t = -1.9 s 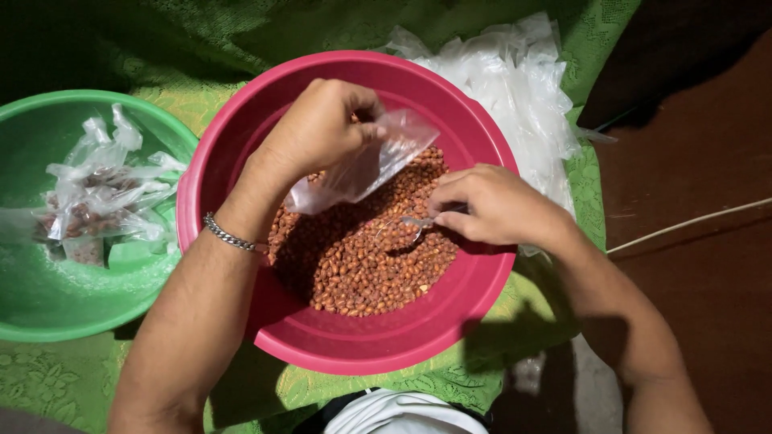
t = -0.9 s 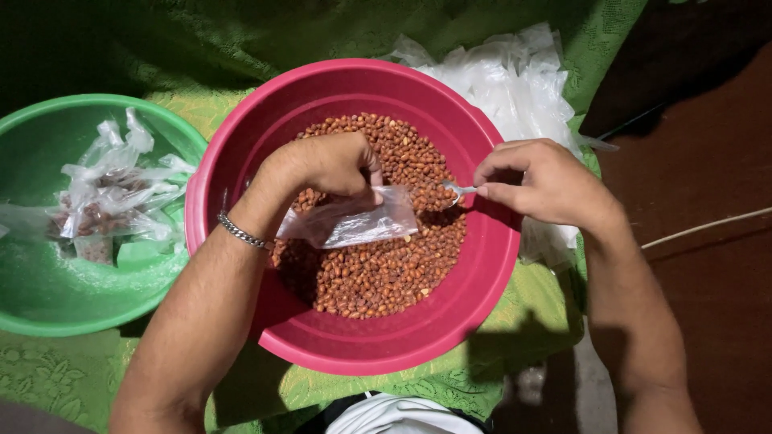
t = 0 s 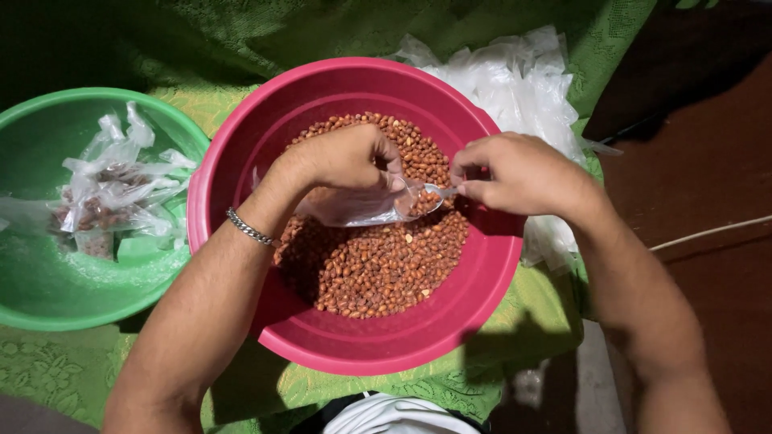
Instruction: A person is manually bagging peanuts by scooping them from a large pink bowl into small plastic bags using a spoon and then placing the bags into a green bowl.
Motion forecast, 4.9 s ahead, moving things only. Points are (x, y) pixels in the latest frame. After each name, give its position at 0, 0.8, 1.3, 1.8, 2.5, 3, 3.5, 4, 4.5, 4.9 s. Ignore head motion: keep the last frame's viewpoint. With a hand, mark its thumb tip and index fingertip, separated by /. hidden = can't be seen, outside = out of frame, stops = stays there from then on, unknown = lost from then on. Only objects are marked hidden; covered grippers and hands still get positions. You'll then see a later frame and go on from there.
small clear plastic bag: (356, 205) (358, 191) (357, 159) (355, 123) (327, 87) (327, 97) (374, 77) (381, 79) (401, 68) (372, 116)
metal spoon: (449, 193) (444, 156) (448, 115) (492, 86) (402, 202) (392, 208) stops
left hand: (397, 192)/(398, 191) (400, 166)/(397, 159) (385, 129)/(393, 122) (371, 74)/(361, 73) (304, 17)/(322, 11) (326, 36)/(318, 44) (356, 43)/(356, 55) (407, 111)/(410, 118) (379, 69)/(385, 106) (375, 103)/(366, 124)
right hand: (461, 191)/(458, 188) (470, 163)/(465, 161) (482, 138)/(475, 114) (525, 99)/(521, 85) (424, 197)/(426, 203) (368, 60)/(371, 57) (400, 50)/(399, 58) (429, 37)/(425, 43) (504, 1)/(497, 9) (384, 126)/(347, 44)

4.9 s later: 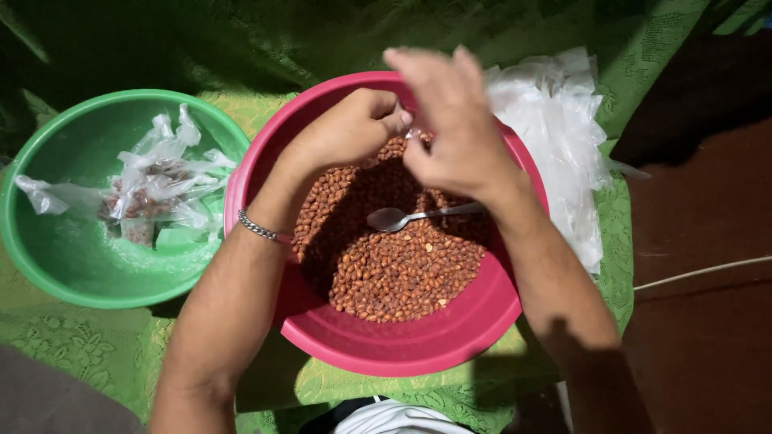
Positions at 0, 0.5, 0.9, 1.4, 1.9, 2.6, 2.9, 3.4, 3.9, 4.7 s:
small clear plastic bag: (408, 127) (394, 111) (411, 127) (408, 157) (409, 149) (394, 114) (395, 93) (393, 94) (419, 109) (415, 126)
left hand: (410, 114)/(400, 134) (393, 91)/(381, 112) (406, 123)/(431, 78) (412, 143)/(423, 138) (399, 145)/(391, 147) (404, 91)/(406, 90) (405, 84)/(401, 84) (399, 108)/(402, 95) (416, 89)/(430, 91) (404, 88)/(405, 90)
right hand: (419, 137)/(391, 59) (418, 114)/(420, 128) (416, 104)/(413, 106) (419, 137)/(417, 120) (401, 126)/(395, 114) (412, 108)/(403, 94) (392, 126)/(384, 117) (405, 105)/(398, 85) (424, 101)/(431, 109) (416, 114)/(419, 125)

